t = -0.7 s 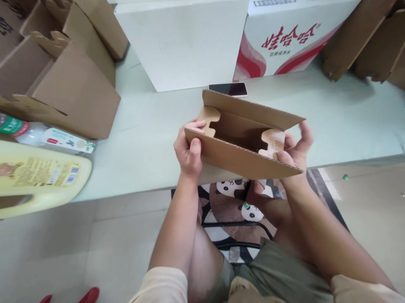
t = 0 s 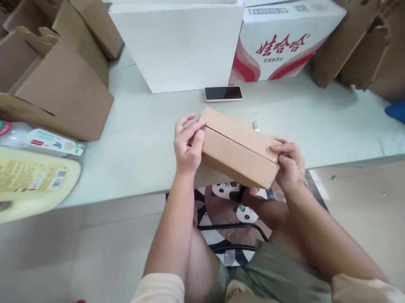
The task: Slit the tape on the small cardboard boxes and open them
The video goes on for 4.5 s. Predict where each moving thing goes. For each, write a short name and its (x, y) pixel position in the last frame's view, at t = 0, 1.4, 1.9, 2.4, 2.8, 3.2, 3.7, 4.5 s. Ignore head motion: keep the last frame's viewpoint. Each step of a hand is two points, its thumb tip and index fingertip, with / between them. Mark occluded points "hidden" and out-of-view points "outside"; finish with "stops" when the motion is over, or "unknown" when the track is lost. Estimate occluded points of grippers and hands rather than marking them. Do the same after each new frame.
small brown cardboard box: (239, 150) (248, 136) (248, 136) (247, 135) (248, 140) (226, 125) (247, 105) (233, 133)
stack of flattened cardboard boxes: (351, 46) (348, 43) (349, 41) (349, 40) outside stops
left hand: (202, 131)/(205, 122) (208, 119)/(217, 113) (209, 118)/(217, 112) (210, 118)/(218, 112) (207, 123)/(215, 117) (182, 119)/(185, 111) (211, 122)/(226, 143) (217, 140)/(225, 132)
right hand: (277, 158)/(271, 153) (359, 68)/(362, 69) unknown

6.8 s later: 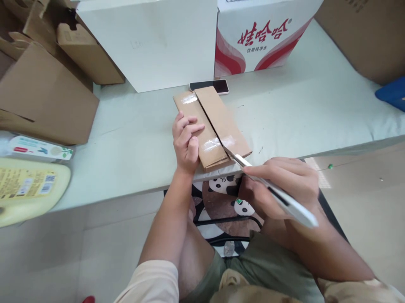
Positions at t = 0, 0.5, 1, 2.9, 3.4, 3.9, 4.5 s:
small brown cardboard box: (213, 128) (205, 125) (219, 117) (210, 134) (235, 175) (227, 148) (217, 117)
white utility knife: (272, 189) (255, 134) (268, 128) stops
left hand: (193, 137)/(203, 129) (183, 134)/(189, 127) (170, 123)/(179, 128) unknown
right hand: (259, 182)/(247, 183) (257, 145)/(256, 126) (239, 153)/(234, 142) (270, 130)/(263, 132) (263, 136)/(261, 145) (284, 123)/(258, 133) (263, 126)/(254, 133)

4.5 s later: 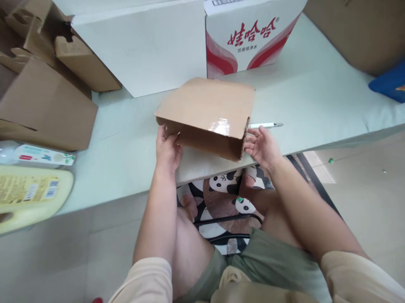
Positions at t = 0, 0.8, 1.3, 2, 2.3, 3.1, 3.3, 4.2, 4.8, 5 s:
small brown cardboard box: (208, 118) (231, 127) (375, 71) (314, 45) stops
small brown cardboard box: (47, 108) (47, 108) (47, 108) (47, 108) (47, 108) (47, 108) (47, 108) (116, 99) (192, 121) (189, 121)
left hand: (180, 134)/(171, 120) (190, 140)/(175, 124) (189, 137)/(191, 133) (188, 135)/(191, 134) (171, 148)/(169, 148) (147, 147)/(143, 152) unknown
right hand: (255, 123)/(247, 131) (258, 139)/(256, 138) (354, 123)/(349, 120) (285, 101)/(283, 109) (224, 119)/(222, 123) unknown

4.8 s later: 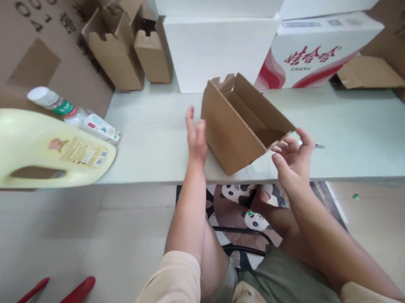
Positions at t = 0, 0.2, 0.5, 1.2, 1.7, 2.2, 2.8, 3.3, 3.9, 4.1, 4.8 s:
small brown cardboard box: (240, 122) (231, 122) (241, 139) (234, 145) (234, 152) (234, 112) (240, 139) (236, 141) (255, 145) (252, 145) (248, 142)
white utility knife: (316, 146) (316, 146) (316, 146) (316, 146) (316, 146) (316, 146) (316, 146) (290, 147) (342, 136) (312, 134) (287, 140)
left hand: (198, 120)/(192, 105) (194, 112)/(194, 102) (228, 114)/(228, 107) (220, 118)/(214, 122) (214, 125)/(217, 121) (214, 120)/(222, 134) (244, 133)/(247, 128) (240, 134)/(252, 132) (257, 139)/(269, 141) (257, 138)/(268, 142) (258, 140)/(264, 139)
right hand: (270, 155)/(293, 130) (268, 162)/(285, 137) (290, 160)/(281, 148) (281, 161)/(297, 138) (293, 169)/(284, 151) (282, 176)/(273, 146) (289, 168)/(274, 156) (288, 148)/(285, 139) (337, 134)/(348, 130) (313, 130)/(307, 128) (287, 139)/(274, 135)

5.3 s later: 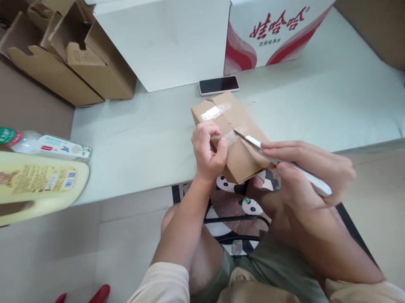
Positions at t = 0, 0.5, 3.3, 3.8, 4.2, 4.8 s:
small brown cardboard box: (231, 137) (212, 132) hidden (235, 127) (233, 132) outside
white utility knife: (283, 164) (286, 131) (281, 127) stops
left hand: (220, 138)/(219, 138) (197, 133)/(195, 131) unknown
right hand: (281, 162)/(261, 160) (285, 136)/(276, 136) (306, 120)/(285, 119) (270, 136)/(269, 132) (275, 135)/(271, 142) outside

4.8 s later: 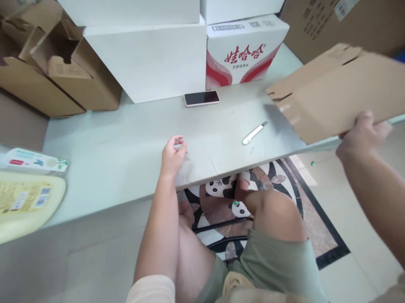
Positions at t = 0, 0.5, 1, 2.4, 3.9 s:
small brown cardboard box: (339, 93) (281, 62) stops
small brown cardboard box: (87, 76) (87, 76) (87, 76) (175, 129) (211, 135)
left hand: (185, 144)/(183, 139) (193, 141)/(195, 140) (168, 147)/(173, 146) (119, 149)/(121, 147) (197, 144)/(169, 117)
right hand: (358, 98)/(343, 118) (255, 119)/(261, 136) (189, 126)/(198, 136) (175, 141)/(163, 100) (239, 136)/(242, 107)

